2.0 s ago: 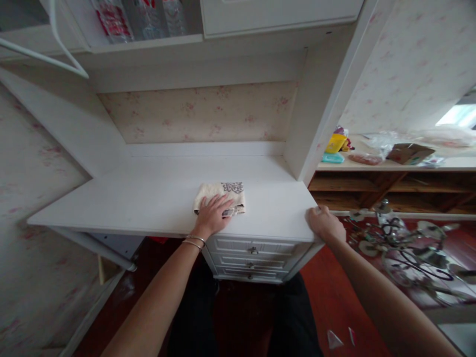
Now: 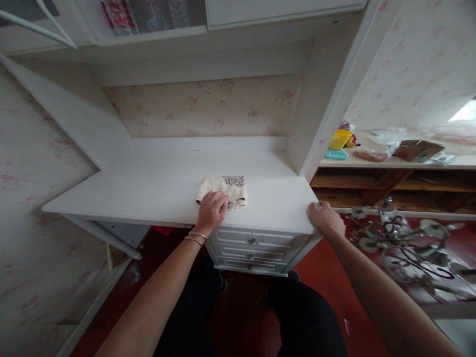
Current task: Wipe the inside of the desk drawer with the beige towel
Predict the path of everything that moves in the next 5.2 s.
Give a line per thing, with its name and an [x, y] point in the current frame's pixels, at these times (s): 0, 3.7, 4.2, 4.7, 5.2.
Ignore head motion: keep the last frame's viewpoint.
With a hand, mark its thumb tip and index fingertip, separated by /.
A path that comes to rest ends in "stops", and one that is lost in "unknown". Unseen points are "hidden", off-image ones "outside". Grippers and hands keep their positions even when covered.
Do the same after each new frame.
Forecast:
beige patterned towel: [222, 191] [220, 255] [231, 255] [272, 257] [283, 336]
white-fronted wooden drawer: [254, 238] hidden hidden [257, 310] [251, 310]
right hand: [313, 203]/[319, 205] [224, 272]/[215, 251] [228, 265]/[221, 254] [280, 266]/[270, 261] outside/[279, 346]

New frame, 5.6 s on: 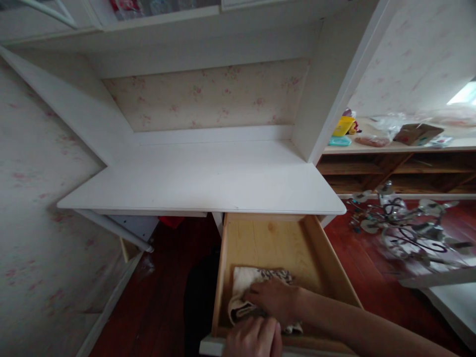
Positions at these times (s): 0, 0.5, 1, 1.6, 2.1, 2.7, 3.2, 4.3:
beige patterned towel: [259, 295] [248, 262] [251, 237] [290, 238] [310, 307] [246, 286] [248, 234] [299, 269]
right hand: [262, 320]/[247, 302] [241, 282]/[234, 266] [247, 251]/[238, 235] [291, 250]/[277, 239] [325, 320]/[316, 324] [238, 292]/[234, 288] [236, 245]/[229, 228] [309, 282]/[294, 278]

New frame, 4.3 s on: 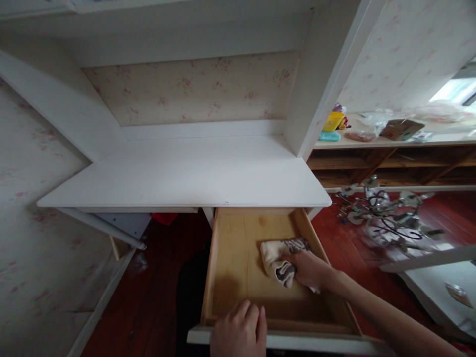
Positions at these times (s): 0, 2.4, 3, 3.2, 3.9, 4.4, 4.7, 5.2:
beige patterned towel: [286, 260] [237, 224] [291, 230] [298, 252] [268, 299] [239, 274] [225, 263] [225, 237]
right hand: [295, 271]/[282, 269] [234, 231]/[229, 227] [290, 240]/[286, 243] [302, 267]/[298, 271] [259, 304]/[252, 302] unknown

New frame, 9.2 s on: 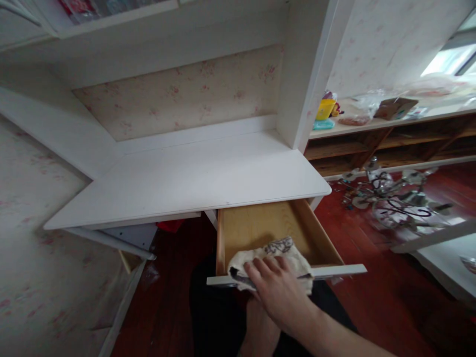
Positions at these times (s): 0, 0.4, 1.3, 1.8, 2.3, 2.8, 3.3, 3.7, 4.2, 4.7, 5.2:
beige patterned towel: [270, 266] [244, 274] [356, 275] [301, 252] [292, 222] [288, 220] [295, 214] [244, 221] [232, 226] [270, 229] [293, 212]
white-fronted wooden drawer: [273, 244] [272, 241] [266, 230] [262, 215] stops
left hand: [270, 293]/[278, 292] [272, 277]/[278, 270] [266, 259]/[269, 258] [261, 222]/[258, 226] [242, 207]/[239, 212] [187, 197]/[188, 193] stops
right hand: [251, 283]/[245, 267] [227, 297]/[223, 284] [364, 260]/[357, 261] [301, 244]/[296, 242] [287, 216]/[286, 212] [282, 216]/[286, 212] [291, 209]/[291, 201] [245, 214]/[242, 208] [229, 220]/[229, 215] [265, 225]/[266, 220] [287, 209]/[288, 200]

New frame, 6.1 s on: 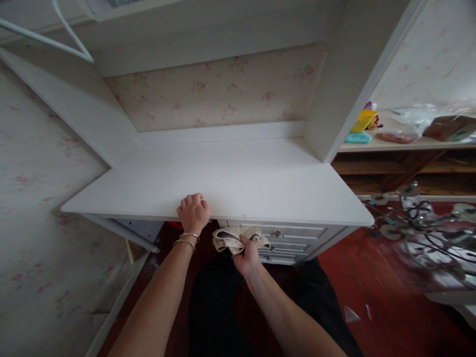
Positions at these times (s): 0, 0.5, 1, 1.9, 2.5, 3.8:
beige patterned towel: [240, 240] [300, 247] [324, 241] [278, 249] [325, 246] [244, 189]
right hand: [239, 232]/[240, 225] [295, 242]/[296, 232] [319, 238]/[315, 224] [275, 245]/[276, 235] [328, 245]/[324, 232] [333, 186]/[331, 183]

